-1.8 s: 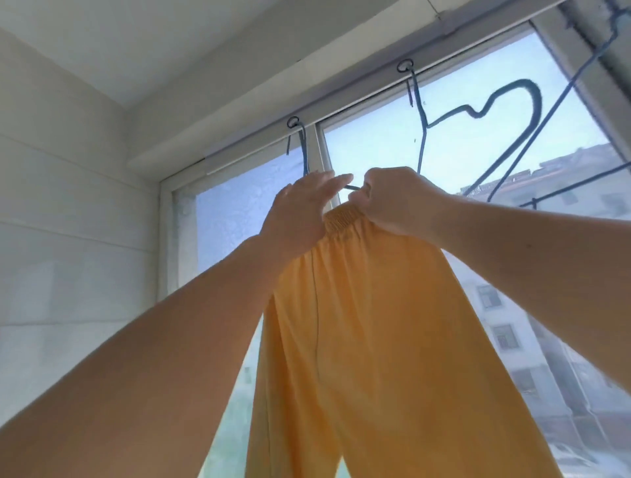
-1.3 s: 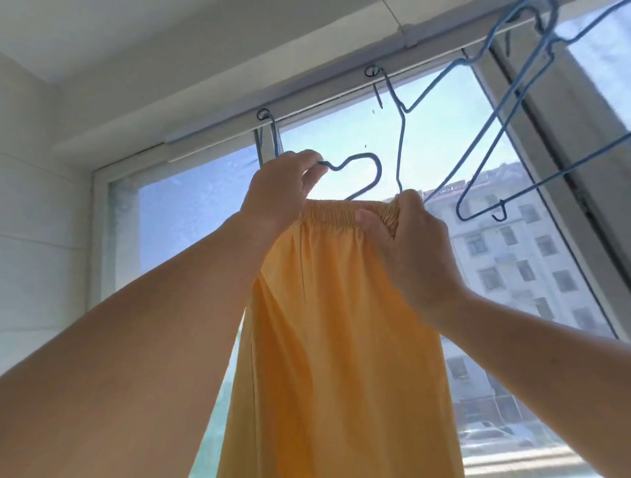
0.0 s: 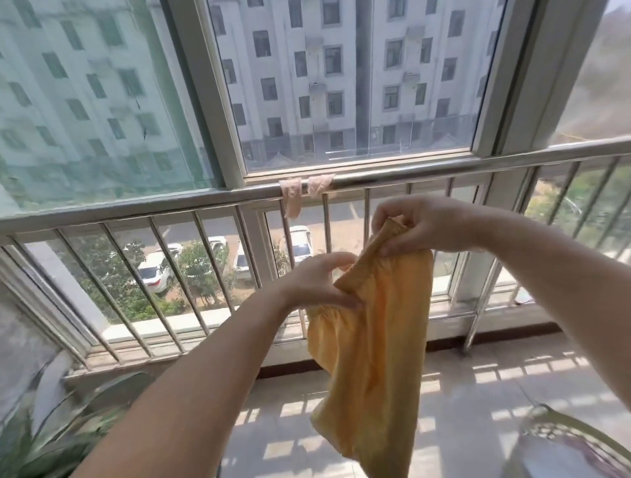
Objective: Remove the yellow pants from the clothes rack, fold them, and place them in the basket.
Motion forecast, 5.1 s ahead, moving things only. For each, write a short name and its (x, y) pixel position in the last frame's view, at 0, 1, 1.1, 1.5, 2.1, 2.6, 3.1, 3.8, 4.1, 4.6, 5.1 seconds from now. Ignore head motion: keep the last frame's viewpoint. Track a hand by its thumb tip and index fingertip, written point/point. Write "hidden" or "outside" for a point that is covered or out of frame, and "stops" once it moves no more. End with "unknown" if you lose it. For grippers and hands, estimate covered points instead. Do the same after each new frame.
yellow pants: (375, 345) (561, 403) (586, 408) outside outside outside outside outside outside outside outside
left hand: (362, 306)/(369, 266) (496, 336)/(484, 331) (534, 332)/(521, 328) outside outside outside outside outside outside outside outside
right hand: (379, 254)/(375, 244) (618, 334)/outside outside outside outside outside outside outside outside outside outside

